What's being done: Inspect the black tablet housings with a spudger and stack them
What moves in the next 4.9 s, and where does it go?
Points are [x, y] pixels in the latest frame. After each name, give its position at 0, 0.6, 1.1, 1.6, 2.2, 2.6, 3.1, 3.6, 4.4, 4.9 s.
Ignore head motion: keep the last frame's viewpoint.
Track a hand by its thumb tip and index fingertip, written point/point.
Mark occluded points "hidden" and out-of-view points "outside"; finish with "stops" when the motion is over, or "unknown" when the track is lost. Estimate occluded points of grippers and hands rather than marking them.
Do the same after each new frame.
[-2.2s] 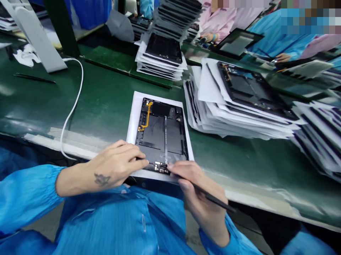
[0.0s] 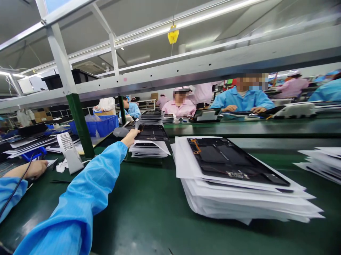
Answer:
black tablet housing on white sheet: hidden hidden [142, 224] [139, 221] [141, 225] [143, 223] [146, 138] [148, 140] stops
black tablet housing on white sheet: [230, 160] [230, 160] [230, 160] [230, 160] [230, 160] [230, 160] [230, 160] [230, 160] [223, 156] [196, 172]

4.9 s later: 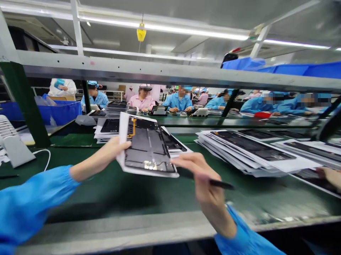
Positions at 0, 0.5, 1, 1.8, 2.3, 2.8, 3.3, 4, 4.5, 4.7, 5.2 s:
black spudger: [205, 180] [121, 248] [100, 250] [94, 241] [92, 240] [90, 249] [87, 251] hidden hidden hidden hidden
black tablet housing on white sheet: [148, 145] [118, 190] stops
left hand: [135, 144]/[137, 143] [86, 201]/[93, 183] [88, 215]/[91, 216] [81, 217]/[85, 213] [88, 219]/[89, 219] [81, 218]/[84, 220] [69, 230]/[83, 216] [76, 219]/[90, 204] [85, 232]/[96, 203] [83, 233]/[93, 202] [84, 232]/[94, 205]
right hand: [197, 171]/[170, 164] [109, 241]/[97, 234] [102, 237]/[85, 220] [101, 218]/[92, 224] [101, 216]/[92, 222] [98, 225]/[87, 221] [96, 226]/[86, 220] [93, 218]/[82, 217] [105, 222]/[82, 219] [104, 222]/[88, 221] [97, 224]/[90, 224]

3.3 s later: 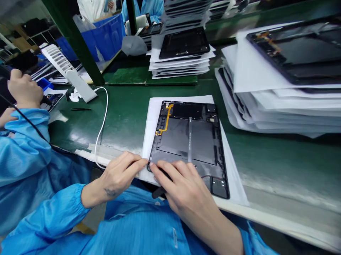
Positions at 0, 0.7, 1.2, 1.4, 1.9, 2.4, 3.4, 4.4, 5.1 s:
black spudger: [159, 192] hidden hidden hidden hidden hidden [225, 211] [187, 177] [208, 193]
left hand: [138, 166]/[149, 161] [144, 162]/[156, 154] [153, 175]/[163, 155] [152, 175]/[159, 152] [152, 174]/[160, 154] [152, 173]/[159, 155] [138, 168]/[149, 162] [154, 179]/[163, 168] [140, 174]/[155, 169]
right hand: [165, 175]/[152, 164] [165, 175]/[150, 165] [175, 175]/[150, 164] [174, 174]/[155, 166] [166, 173]/[157, 168] [158, 177]/[156, 170] [222, 205]/[177, 179] [170, 170]/[162, 172] [181, 178]/[171, 179]

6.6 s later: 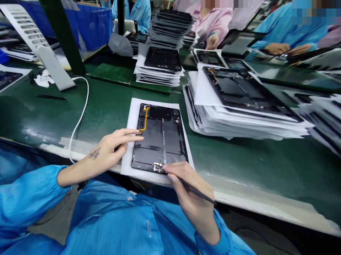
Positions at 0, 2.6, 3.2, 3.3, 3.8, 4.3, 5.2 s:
black spudger: [189, 186] [236, 186] [230, 124] [230, 121] [227, 94] [288, 110] [163, 193]
black tablet housing on white sheet: [160, 138] [164, 54] stops
black tablet housing on white sheet: [246, 92] [246, 92] [240, 87] [240, 87] [242, 86] [238, 74] [161, 139]
left hand: [126, 146]/[145, 145] [176, 68]/[187, 54] [211, 97]/[205, 102] [212, 97]/[205, 102] [218, 73]/[211, 85] unknown
right hand: [169, 173]/[163, 172] [234, 160]/[222, 148] [212, 98]/[215, 90] [210, 97]/[214, 89] [214, 94]/[218, 89] [275, 103]/[253, 97] [149, 178]/[139, 171]

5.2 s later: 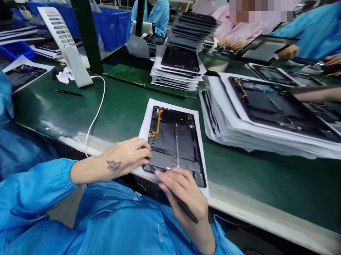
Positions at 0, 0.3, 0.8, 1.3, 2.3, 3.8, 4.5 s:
black spudger: [178, 200] [175, 198] [157, 187] [158, 180] [150, 184] hidden hidden
left hand: [147, 158]/[149, 158] [151, 160]/[146, 163] [148, 169]/[155, 170] [148, 159]/[150, 158] [140, 159]/[145, 158] [144, 166]/[155, 146] [145, 164]/[153, 148]
right hand: [163, 182]/[154, 174] [164, 181]/[155, 172] [163, 169]/[151, 167] [157, 162]/[151, 166] [160, 167]/[145, 160] [161, 167]/[147, 159] [150, 165]/[147, 163]

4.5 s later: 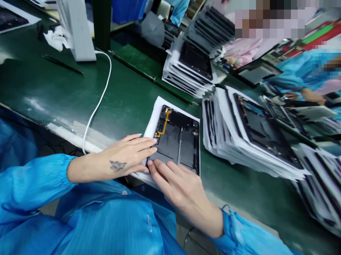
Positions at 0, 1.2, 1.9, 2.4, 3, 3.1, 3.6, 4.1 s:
black spudger: hidden [231, 218] [168, 208] [186, 179] [186, 186] [201, 192] [193, 210] [196, 210]
left hand: [149, 168]/[159, 152] [132, 164]/[146, 161] [145, 169]/[152, 164] [146, 173]/[158, 165] [142, 170]/[151, 165] [144, 170]/[152, 165] [160, 176]/[162, 170] [156, 172]/[163, 171]
right hand: [156, 172]/[150, 167] [249, 215]/[183, 187] [162, 184]/[161, 174] [170, 168]/[163, 169] [170, 174]/[164, 176] [179, 179]/[173, 179] [173, 189]/[167, 184] [176, 188]/[170, 186]

